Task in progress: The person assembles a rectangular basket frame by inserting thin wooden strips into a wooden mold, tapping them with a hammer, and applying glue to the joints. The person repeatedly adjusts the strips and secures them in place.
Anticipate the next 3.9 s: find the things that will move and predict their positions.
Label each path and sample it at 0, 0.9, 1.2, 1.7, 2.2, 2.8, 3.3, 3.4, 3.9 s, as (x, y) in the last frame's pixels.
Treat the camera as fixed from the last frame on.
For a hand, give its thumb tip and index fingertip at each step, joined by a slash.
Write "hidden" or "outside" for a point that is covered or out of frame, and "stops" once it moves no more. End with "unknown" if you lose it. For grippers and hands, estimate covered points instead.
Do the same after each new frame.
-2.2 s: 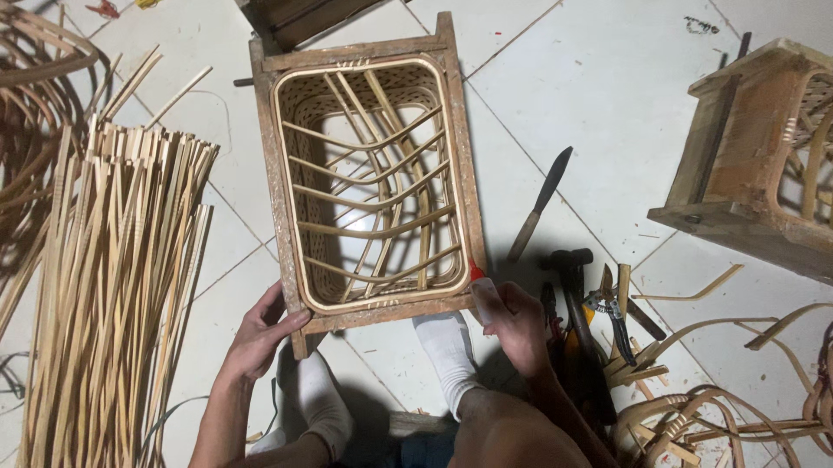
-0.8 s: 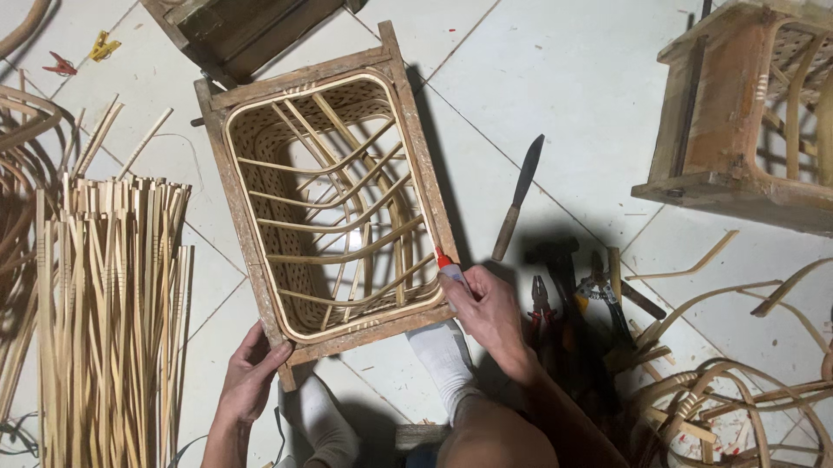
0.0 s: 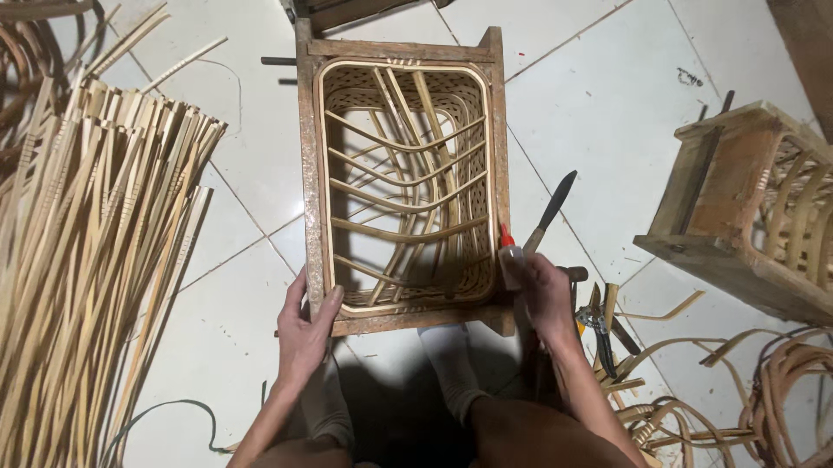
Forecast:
wooden mold with thin-ribbed basket: (405, 186) (411, 187) (411, 181) (385, 177) (384, 180) (395, 177) (404, 176) (403, 177) (403, 170)
glue bottle with red nozzle: (510, 257) (516, 284) (525, 331) (508, 317) (503, 313) (489, 312) (466, 317) (463, 317) (411, 316)
left hand: (337, 295)/(313, 265) (341, 292)/(316, 263) (331, 303)/(316, 280) (356, 339)/(352, 301) (354, 333)/(351, 295) (331, 312)/(299, 276) (330, 314)/(308, 280) (329, 315)/(306, 280) (328, 321)/(302, 279)
right hand: (517, 258)/(509, 273) (530, 288)/(517, 296) (522, 345)/(531, 314) (503, 328)/(503, 297) (497, 328)/(499, 299) (486, 328)/(484, 300) (474, 335)/(466, 303) (470, 336)/(462, 305) (429, 335)/(415, 301)

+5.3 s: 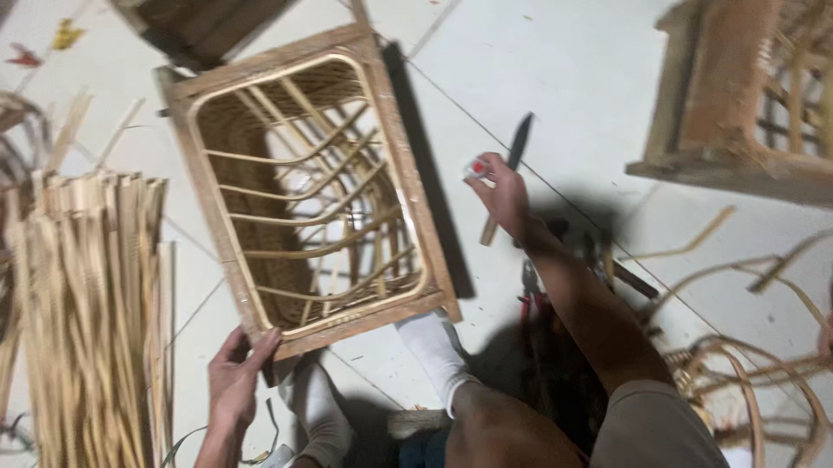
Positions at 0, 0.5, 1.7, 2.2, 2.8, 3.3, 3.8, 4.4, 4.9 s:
wooden mold with thin-ribbed basket: (308, 195) (309, 182) (345, 183) (354, 177) (331, 183) (341, 178) (338, 177) (339, 184) (331, 161)
red-handled pliers: (530, 291) (529, 288) (448, 271) (258, 305) (227, 312) (215, 320) (251, 311) (241, 328) (224, 331)
left hand: (274, 337)/(267, 325) (271, 319)/(270, 320) (306, 311)/(285, 288) (306, 312)/(282, 287) (303, 314)/(282, 292) (306, 316)/(285, 291) (301, 318)/(277, 292) (305, 320)/(280, 291) (305, 309)/(279, 283)
right hand: (467, 182)/(482, 156) (517, 339)/(535, 321) (482, 296)/(464, 283) (322, 305)/(346, 304) (277, 282)/(304, 293) (298, 296)/(311, 295) (325, 291)/(338, 291) (320, 308)/(334, 311) (315, 308)/(337, 300)

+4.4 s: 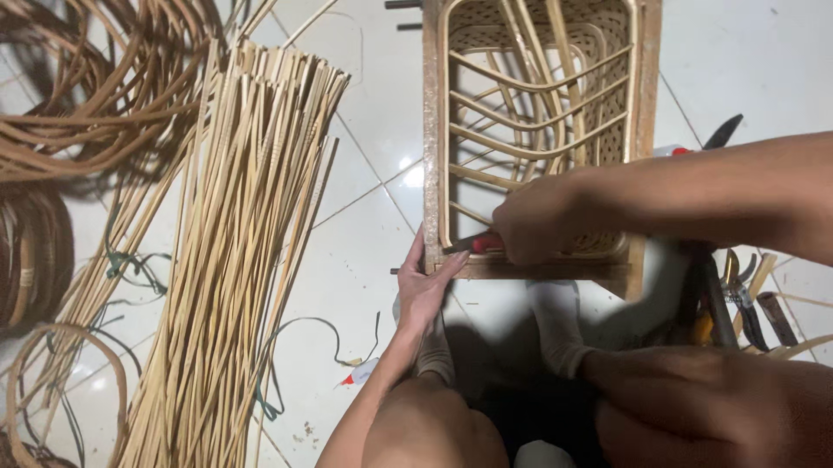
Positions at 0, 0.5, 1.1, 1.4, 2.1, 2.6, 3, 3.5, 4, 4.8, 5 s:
wooden mold with thin-ribbed basket: (540, 127) (540, 101) (548, 102) (552, 152) (546, 198) (558, 189) (596, 162) (542, 191) (527, 173) (562, 185) (569, 195)
glue bottle with red nozzle: (669, 153) (669, 153) (669, 153) (669, 153) (669, 153) (669, 153) (669, 153) (669, 153) (669, 153) (737, 194) (791, 156)
red-handled pliers: (479, 243) (461, 242) (696, 222) (741, 165) (729, 79) (758, 62) (768, 83) (808, 176) (624, 260) (673, 277) (673, 277)
left hand: (465, 255)/(431, 219) (462, 244)/(433, 210) (426, 150)/(416, 133) (511, 55)/(499, 29) (638, 50)/outside (631, 40)/outside (598, 16)/outside (468, 93)/(443, 69) (453, 197)/(427, 169) (444, 188)/(448, 184) (480, 100)/(444, 81)
right hand: (527, 248)/(528, 255) (530, 247)/(543, 245) (686, 255)/(663, 229) (687, 210)/(649, 185) (664, 131)/(633, 129) (692, 122)/(657, 125) (700, 137)/(656, 132) (719, 227)/(719, 223) (609, 289)/(616, 289) (701, 198)/(730, 177) (743, 168)/(783, 128)

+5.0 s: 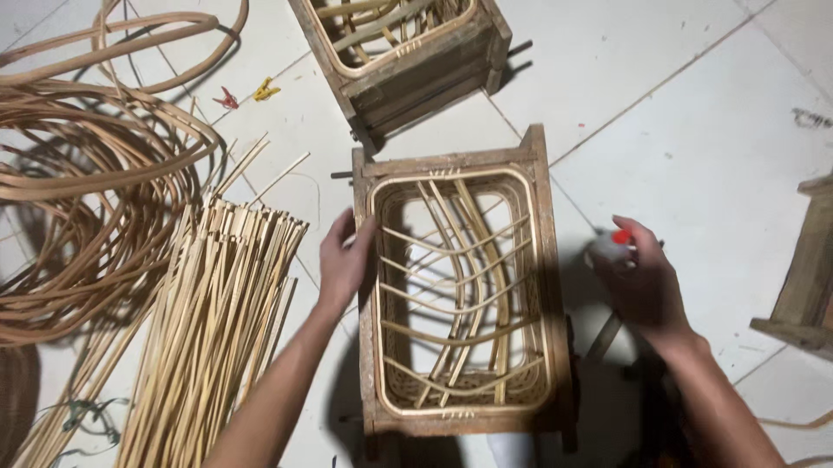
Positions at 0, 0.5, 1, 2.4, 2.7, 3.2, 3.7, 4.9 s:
wooden mold with thin-ribbed basket: (458, 292) (448, 300) (447, 299) (447, 297) (450, 298) (451, 294) (448, 294) (446, 276)
glue bottle with red nozzle: (612, 247) (400, 185) (362, 167) (497, 141) (542, 139) (569, 223) (589, 241) (574, 305)
left hand: (373, 224)/(353, 210) (381, 210)/(358, 189) (381, 209)/(357, 190) (380, 209)/(357, 187) (385, 208)/(352, 181) (387, 204)/(370, 183) (385, 204)/(371, 184) (384, 192)/(371, 176)
right hand: (590, 258)/(612, 224) (459, 213)/(462, 187) (432, 196)/(428, 172) (511, 181)/(513, 159) (543, 188)/(547, 169) (543, 251)/(548, 260) (538, 270)/(552, 287) (535, 340)/(549, 353)

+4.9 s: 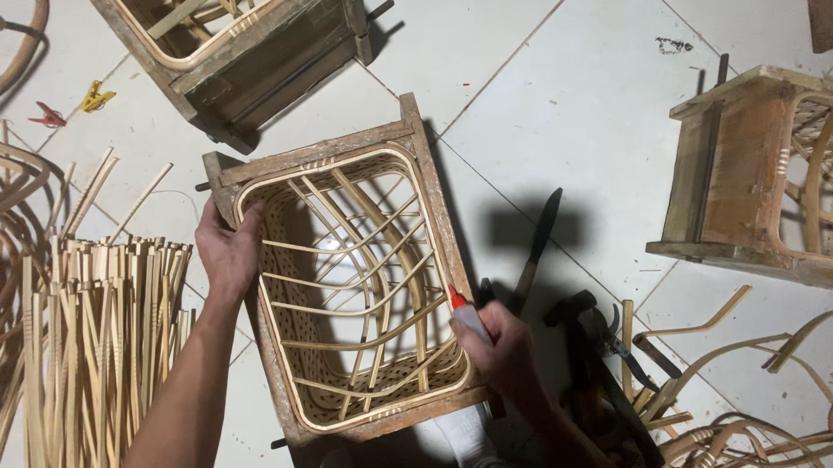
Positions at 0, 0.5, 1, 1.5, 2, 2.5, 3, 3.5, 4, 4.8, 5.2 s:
wooden mold with thin-ribbed basket: (354, 286) (359, 295) (360, 297) (349, 286) (352, 302) (347, 303) (344, 304) (337, 317) (331, 305) (322, 318) (331, 310)
glue bottle with red nozzle: (467, 317) (446, 194) (424, 182) (468, 344) (465, 351) (481, 395) (445, 434) (221, 424) (189, 417) (165, 283) (315, 205)
left hand: (258, 208)/(240, 191) (258, 219)/(236, 201) (258, 217)/(233, 197) (265, 301)/(242, 277) (308, 437)/(288, 402) (305, 442)/(285, 406) (302, 437)/(287, 403) (293, 437)/(280, 406) (289, 435)/(276, 402) (289, 438)/(276, 404) (291, 446)/(261, 416)
right hand: (460, 330)/(477, 340) (446, 202)/(456, 183) (447, 192)/(450, 167) (476, 343)/(477, 328) (462, 334)/(473, 343) (472, 374)/(485, 386) (462, 397)/(470, 382) (297, 334)/(255, 341) (265, 325)/(238, 327) (232, 214)/(191, 224) (357, 195)/(353, 165)

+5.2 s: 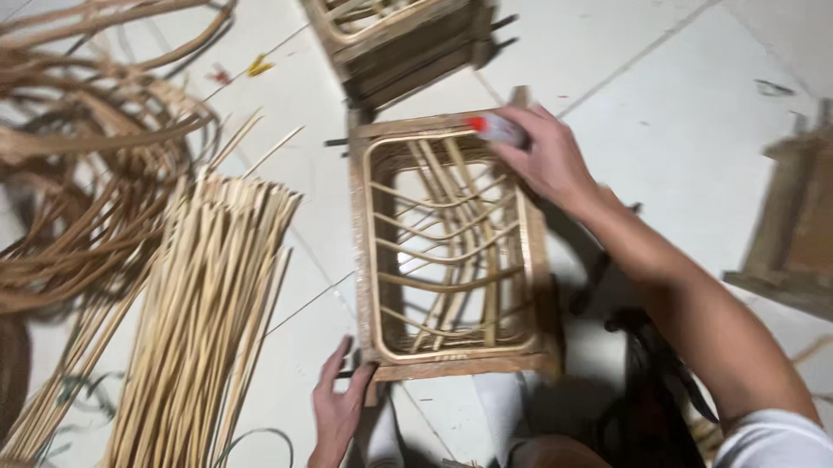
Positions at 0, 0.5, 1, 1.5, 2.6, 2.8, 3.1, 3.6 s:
glue bottle with red nozzle: (498, 129) (680, 296) (614, 231) (713, 265) (726, 268) stops
wooden mold with wide-ribbed basket: (397, 36) (397, 36) (397, 36) (397, 36) (397, 36) outside outside outside
left hand: (371, 369)/(348, 338) (398, 376)/(363, 335) (384, 376)/(372, 360) (395, 384)/(384, 372) (357, 351)/(340, 315) (298, 319)/(286, 302) (359, 109)/(328, 100) (395, 100)/(371, 95)
right hand: (499, 150)/(501, 125) (632, 304)/(641, 296) (570, 245)/(569, 238) (685, 254)/(709, 251) (494, 82)/(520, 21) (493, 60)/(513, 22) (504, 36)/(501, 34) (548, 65)/(548, 64)

